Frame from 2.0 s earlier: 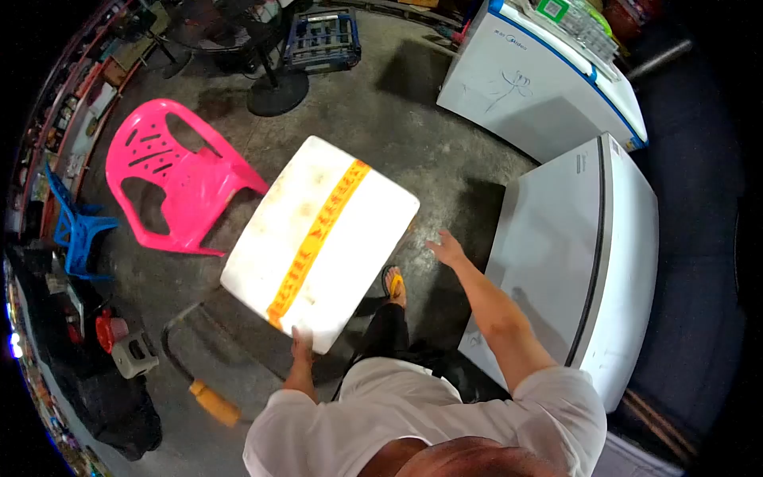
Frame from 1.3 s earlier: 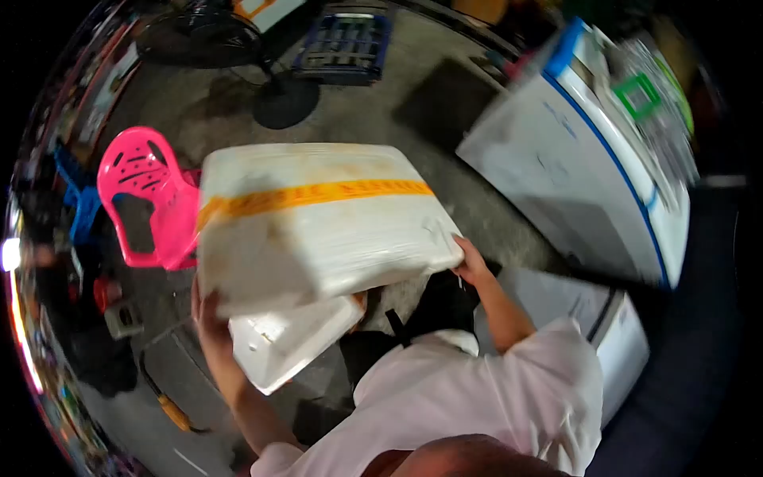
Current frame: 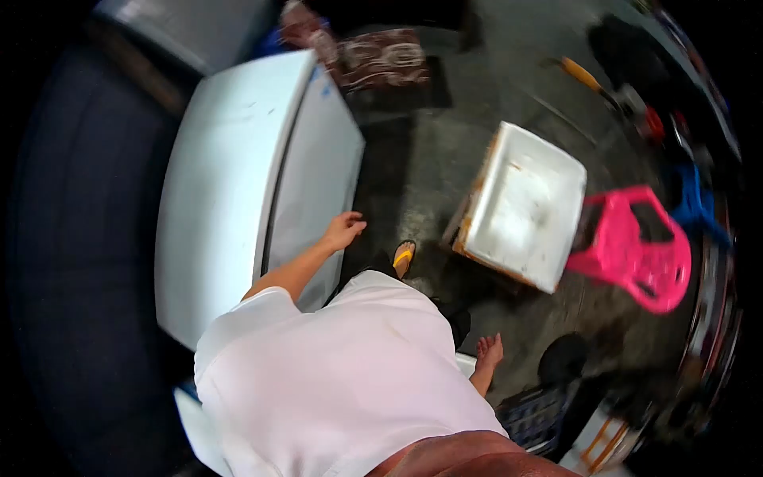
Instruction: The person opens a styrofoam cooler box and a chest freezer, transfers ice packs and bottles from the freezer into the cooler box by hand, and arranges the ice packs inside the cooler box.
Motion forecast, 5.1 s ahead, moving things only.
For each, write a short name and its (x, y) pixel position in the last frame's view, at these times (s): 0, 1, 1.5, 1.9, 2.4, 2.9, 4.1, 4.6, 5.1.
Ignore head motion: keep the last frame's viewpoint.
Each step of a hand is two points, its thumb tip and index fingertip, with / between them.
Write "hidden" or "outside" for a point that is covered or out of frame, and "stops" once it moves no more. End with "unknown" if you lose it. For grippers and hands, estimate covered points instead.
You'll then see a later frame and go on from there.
grey chest freezer lid: (221, 191) (219, 220) (117, 271) (208, 82) stops
clear water bottle with green label: hidden hidden (192, 246) (225, 227) (240, 240) stops
dark blue ice pack: hidden hidden (229, 104) (229, 104) (232, 98) (233, 108) (517, 209) (522, 153) (521, 153)
dark blue ice pack: hidden hidden hidden hidden hidden hidden (424, 101) (534, 139) (541, 170)
left hand: (365, 222)/(365, 215) (218, 365)/(228, 365) (95, 379)/(98, 376) (214, 237)/(210, 239) (234, 102)/(223, 111) (232, 102)/(231, 113) (403, 119)/(400, 121) (514, 162)/(509, 156) (512, 151)/(509, 137)
right hand: (499, 335)/(495, 334) (258, 164)/(267, 174) (203, 138)/(208, 132) (467, 271)/(472, 277) (432, 149)/(436, 152) (333, 98)/(339, 97) (512, 201)/(520, 212) (521, 163)/(523, 164) (529, 179)/(535, 188)

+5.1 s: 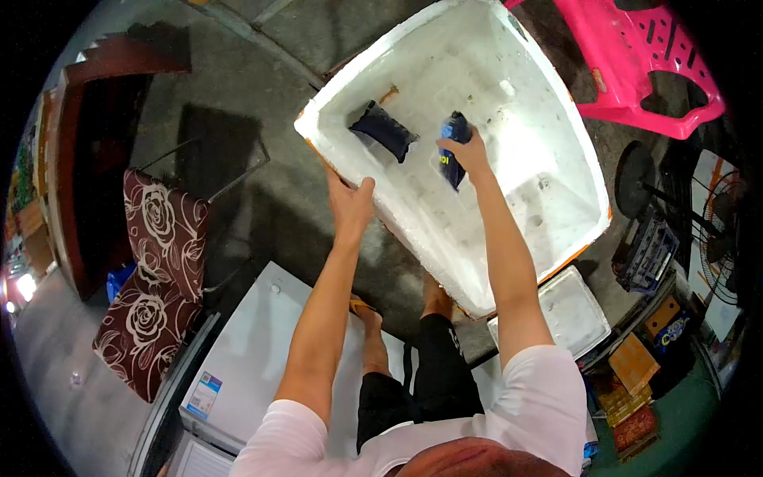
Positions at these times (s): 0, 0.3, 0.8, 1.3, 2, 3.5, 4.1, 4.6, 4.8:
dark blue ice pack: (383, 130) (383, 130) (378, 107) stops
dark blue ice pack: (453, 149) (450, 130) (450, 130) (430, 121) hidden hidden (396, 134) stops
dark blue ice pack: hidden hidden hidden hidden hidden (289, 460) (410, 163) (421, 171) (421, 171)
dark blue ice pack: hidden hidden hidden hidden hidden (236, 412) (294, 382) (481, 201) (450, 185)
left hand: (373, 180)/(334, 152) (372, 185)/(332, 156) (372, 183)/(330, 157) (375, 182)/(338, 162) (260, 427)/(238, 400) (227, 415)/(233, 411) (281, 398)/(278, 363) (414, 212)/(384, 174) (415, 175)/(394, 145)
right hand: (441, 139)/(457, 126) (401, 126)/(410, 92) (367, 111)/(408, 113) (419, 121)/(453, 110) (464, 213)/(483, 189) (282, 471)/(286, 447) (421, 156)/(445, 149) (475, 193)/(475, 184) (438, 181)/(469, 169)

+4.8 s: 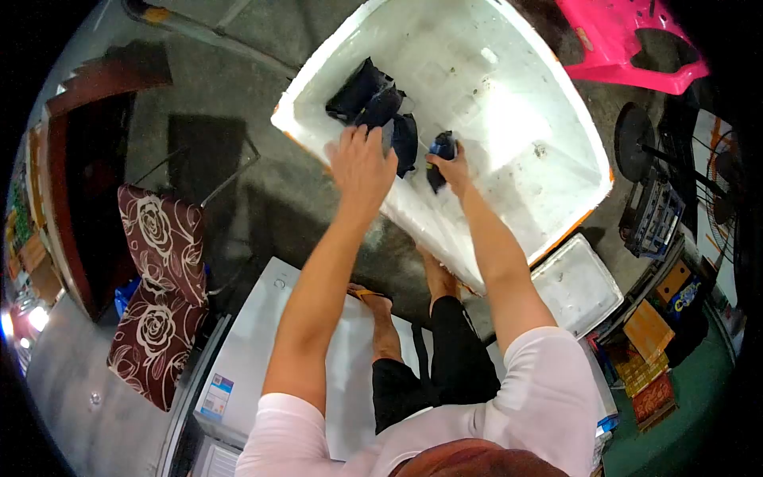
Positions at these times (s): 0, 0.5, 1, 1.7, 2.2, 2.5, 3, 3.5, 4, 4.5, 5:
dark blue ice pack: (441, 160) (435, 151) (427, 151) (431, 152) (433, 169) stops
dark blue ice pack: hidden hidden hidden hidden hidden hidden (261, 405) outside (481, 205) (452, 188) (452, 188)
dark blue ice pack: hidden hidden hidden hidden hidden hidden (284, 442) outside (319, 404) (464, 233) (457, 195)
left hand: (397, 150)/(372, 123) (413, 139)/(408, 118) (402, 162)/(391, 124) (407, 154)/(402, 121) (255, 454)/(248, 457) (285, 434)/(278, 434) (298, 438)/(285, 433) outside/(265, 471) (332, 422)/(320, 375) (474, 270)/(451, 231) (414, 216)/(403, 182)
right hand: (427, 156)/(460, 141) (425, 147)/(453, 142) (417, 153)/(443, 142) (416, 155)/(443, 147) (472, 254)/(478, 221) (239, 462)/(222, 445) (255, 402)/(250, 403) outside/(213, 476) (472, 196)/(496, 206) (468, 227)/(460, 209) (453, 196)/(475, 195)

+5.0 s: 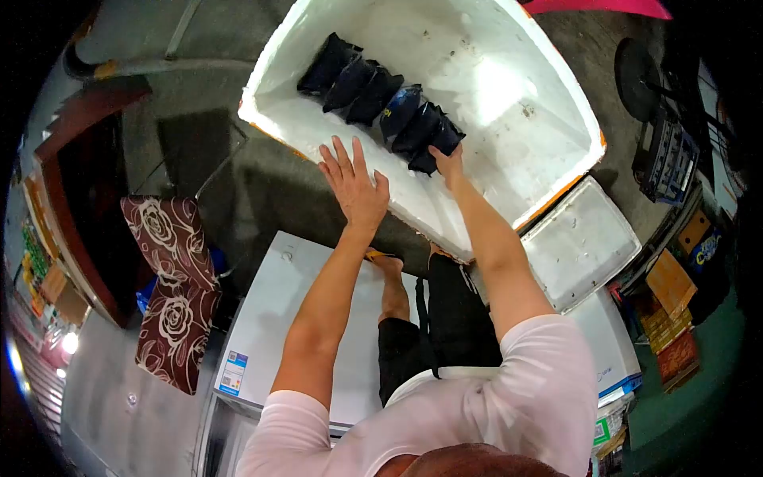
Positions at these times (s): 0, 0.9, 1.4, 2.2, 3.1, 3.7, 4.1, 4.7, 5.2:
dark blue ice pack: (439, 143) (450, 161) stops
dark blue ice pack: hidden hidden (317, 385) (286, 442) (486, 185) (467, 174) stops
dark blue ice pack: hidden hidden (258, 394) (257, 384) (306, 388) (504, 175) (509, 138) (479, 137) (477, 137)
left hand: (378, 171)/(357, 139) (286, 401)/(260, 392) (325, 392)/(311, 392) (250, 393)/(255, 383) (323, 421)/(307, 385) (510, 248)/(506, 205) (358, 299)/(347, 283) (362, 327)/(353, 317) (338, 371)/(329, 362)
right hand: (435, 145)/(461, 142) (437, 157)/(442, 136) (257, 411)/(242, 402) (294, 463)/(274, 442) (478, 185)/(482, 186) (502, 183)/(518, 168) (501, 140)/(533, 127) (490, 162)/(496, 129) (467, 164)/(473, 141)

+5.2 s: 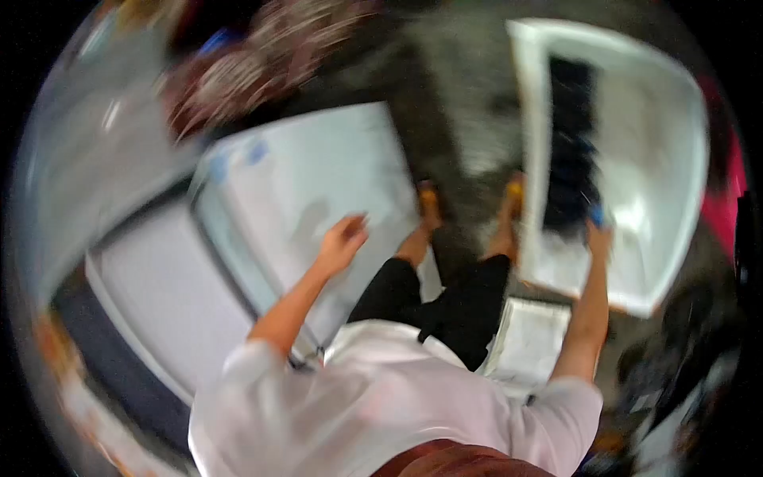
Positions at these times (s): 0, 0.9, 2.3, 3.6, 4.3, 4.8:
dark blue ice pack: hidden (234, 209) (629, 278) hidden hidden hidden
dark blue ice pack: hidden (304, 251) (233, 248) (630, 232) (633, 226) (633, 226)
left hand: (359, 233)/(357, 217) (291, 262)/(281, 250) (228, 252)/(235, 233) (519, 214)/(526, 197) (293, 277)/(286, 271) (292, 276)/(280, 269)
right hand: (586, 219)/(600, 213) (237, 213)/(237, 214) (618, 264)/(636, 271) (616, 237)/(629, 231) (218, 201)/(211, 181) (299, 269)/(282, 246)

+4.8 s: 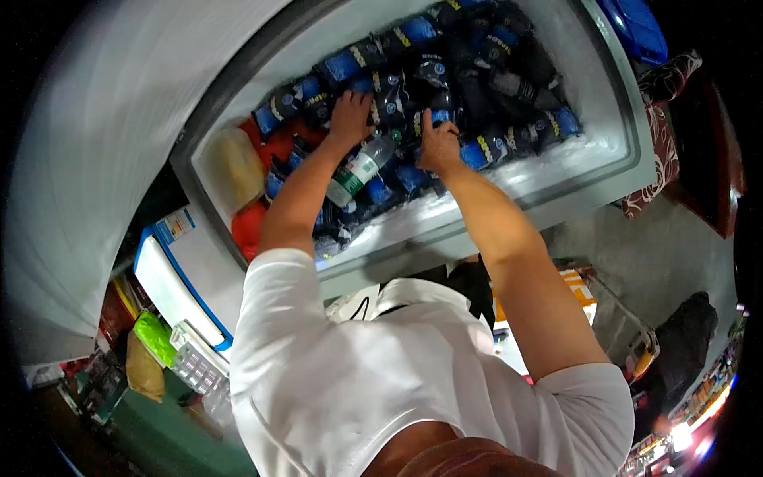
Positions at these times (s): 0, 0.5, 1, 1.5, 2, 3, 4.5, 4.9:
dark blue ice pack: (436, 123) (617, 280) (521, 355) (533, 323) (544, 338) stops
dark blue ice pack: (355, 98) (418, 117) (569, 341) (556, 341) (535, 342) hidden hidden hidden
dark blue ice pack: hidden hidden hidden hidden hidden (505, 41) (543, 400) (535, 342)
dark blue ice pack: hidden hidden hidden hidden hidden hidden (586, 135) (574, 335)
left hand: (370, 127)/(369, 96) (427, 121)/(442, 118) (571, 351)/(572, 328) (555, 349)/(556, 330) (539, 362)/(543, 356) (511, 61)/(490, 31) (582, 172)/(565, 132) (569, 349)/(569, 328)
right hand: (421, 166)/(434, 110) (626, 298)/(660, 241) (530, 362)/(519, 362) (530, 319)/(535, 326) (534, 339)/(534, 343) (591, 316)/(602, 312) (549, 396)/(547, 395) (527, 345)/(530, 351)

